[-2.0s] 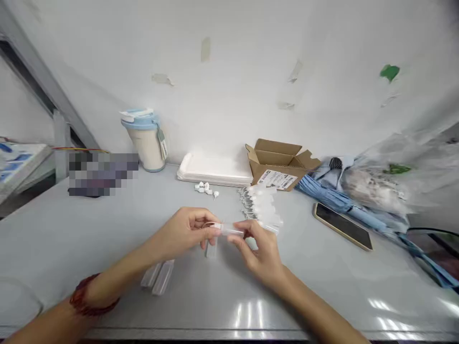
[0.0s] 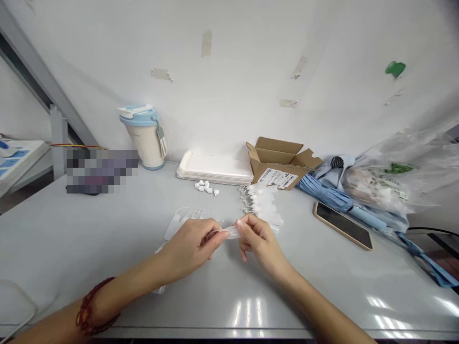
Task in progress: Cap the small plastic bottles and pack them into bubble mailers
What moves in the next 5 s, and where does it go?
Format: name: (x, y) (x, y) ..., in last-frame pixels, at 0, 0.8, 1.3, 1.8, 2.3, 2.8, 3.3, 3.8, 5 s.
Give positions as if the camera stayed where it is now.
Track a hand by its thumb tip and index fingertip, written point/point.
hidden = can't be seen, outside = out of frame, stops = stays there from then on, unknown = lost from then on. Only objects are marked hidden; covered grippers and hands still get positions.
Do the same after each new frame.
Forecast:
small translucent plastic bottle: (232, 232) (232, 232) (232, 233) (239, 221) (267, 184) (264, 191) hidden hidden hidden
small translucent plastic bottle: (212, 249) (212, 249) (212, 249) (212, 249) (212, 249) (212, 249) (212, 242) (219, 229) (228, 225)
white needle-tip cap: (222, 233) (219, 230) (220, 231) (227, 220) (256, 182) hidden hidden hidden hidden
white needle-tip cap: hidden hidden hidden hidden hidden hidden (197, 196) (205, 202) (218, 217)
left hand: (226, 231)/(217, 246) (225, 225)/(213, 244) (226, 226)/(216, 249) (221, 221)/(214, 233) (197, 190)/(206, 191) (194, 194)/(203, 195) (198, 197)/(202, 192) (209, 205)/(209, 198) (220, 220)/(224, 217)
right hand: (237, 220)/(241, 233) (234, 237)/(228, 230) (235, 235)/(227, 233) (244, 218)/(237, 220) (266, 183)/(261, 178) (269, 191)/(264, 185) (212, 258)/(211, 254) (217, 247)/(217, 246) (238, 219)/(238, 221)

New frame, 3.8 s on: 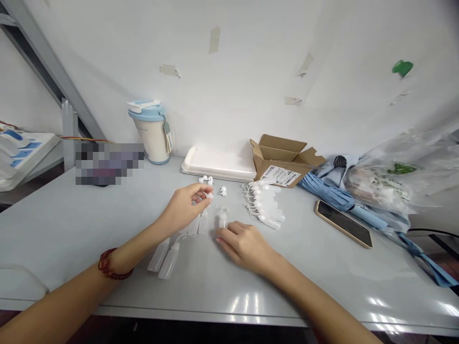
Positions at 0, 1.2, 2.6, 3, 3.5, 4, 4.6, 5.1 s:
small translucent plastic bottle: (223, 221) (233, 215) (235, 216) (233, 213) (234, 215) (234, 216) (233, 221) (234, 222)
white needle-tip cap: (209, 196) (222, 210) (222, 215) (220, 209) (223, 213) (223, 215) (225, 220) (224, 221)
left hand: (213, 198)/(213, 192) (224, 212)/(227, 211) (227, 218)/(224, 225) (223, 202)/(216, 226) (226, 210)/(217, 229) (228, 213)/(221, 231) (230, 220)/(220, 236) (229, 225)/(222, 231)
right hand: (220, 239)/(219, 239) (241, 212)/(241, 215) (242, 205)/(240, 213) (237, 220)/(232, 208) (242, 212)/(241, 228) (242, 208)/(243, 230) (239, 220)/(231, 225) (238, 210)/(245, 231)

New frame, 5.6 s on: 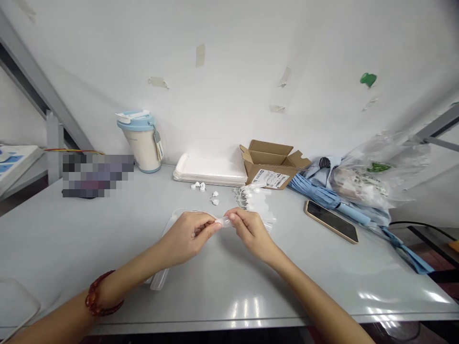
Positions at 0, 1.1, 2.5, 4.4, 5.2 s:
small translucent plastic bottle: hidden (197, 231) (216, 222) (218, 217) (221, 220)
white needle-tip cap: (215, 202) (209, 206) (209, 210) (203, 207) (205, 212)
left hand: (221, 223)/(210, 240) (209, 208)/(213, 212) (210, 214)/(215, 207) (212, 209)/(212, 216) (213, 214)/(213, 220)
right hand: (230, 213)/(224, 226) (238, 205)/(227, 198) (221, 239)/(215, 241) unknown

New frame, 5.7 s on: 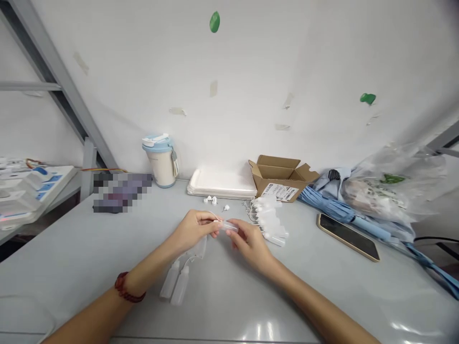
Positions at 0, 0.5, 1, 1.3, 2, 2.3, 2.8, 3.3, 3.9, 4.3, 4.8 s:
small translucent plastic bottle: (229, 226) (233, 236) (235, 233) (235, 233) (235, 234) (235, 233) (236, 234) stops
white needle-tip cap: (219, 223) (223, 234) (227, 231) (226, 231) (226, 233) (226, 233) (225, 233) (229, 236) stops
left hand: (226, 225)/(226, 227) (230, 237)/(228, 230) (229, 228)/(227, 239) (230, 234)/(230, 236) (229, 230)/(219, 248) (232, 236)/(229, 237) (228, 229)/(220, 248) (231, 238)/(228, 248) (232, 233)/(221, 254) (231, 242)/(225, 252) (231, 233)/(221, 256)
right hand: (227, 229)/(223, 225) (236, 240)/(229, 235) (239, 232)/(231, 237) (240, 232)/(233, 234) (240, 234)/(231, 235) (241, 230)/(232, 235) (238, 238)/(232, 230) (241, 230)/(236, 240) (241, 234)/(233, 240) (241, 228)/(240, 244) (242, 229)/(235, 239)

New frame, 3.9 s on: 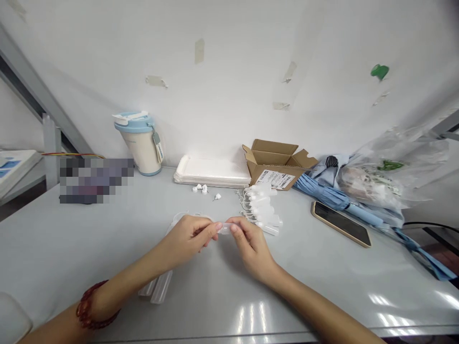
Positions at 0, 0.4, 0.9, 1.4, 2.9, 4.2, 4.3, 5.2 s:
small translucent plastic bottle: (225, 228) (227, 230) (227, 229) (228, 232) (272, 183) hidden hidden hidden
small translucent plastic bottle: (188, 241) (188, 241) (188, 241) (188, 241) (188, 241) (193, 242) (195, 243) (218, 223)
white needle-tip cap: (217, 197) (217, 197) (217, 197) (217, 197) hidden (200, 207) (199, 208) (210, 212)
left hand: (221, 225)/(209, 247) (221, 234)/(214, 245) (220, 225)/(209, 249) (222, 227)/(210, 251) unknown
right hand: (231, 226)/(223, 231) (231, 219)/(231, 236) (233, 220)/(225, 231) (227, 236)/(221, 233) (267, 183)/(262, 180) (194, 254)/(189, 240) (194, 252)/(190, 242) (223, 236)/(220, 234)

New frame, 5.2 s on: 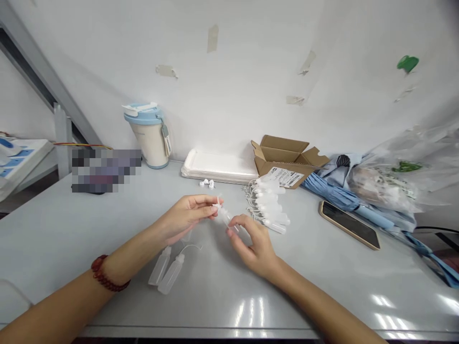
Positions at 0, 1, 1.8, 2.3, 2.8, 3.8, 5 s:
white needle-tip cap: (218, 207) (221, 210) (223, 209) (221, 210) (221, 211) (221, 213) (223, 218)
left hand: (219, 208)/(223, 202) (222, 208)/(221, 204) (224, 212)/(221, 205) (224, 206)/(221, 223) (224, 207)/(222, 221) (224, 209)/(214, 228) (226, 221)/(225, 228)
right hand: (231, 232)/(228, 229) (238, 219)/(235, 215) (241, 210)/(233, 229) (241, 211)/(234, 229) (245, 209)/(235, 229) (236, 219)/(231, 215) (240, 215)/(238, 226)

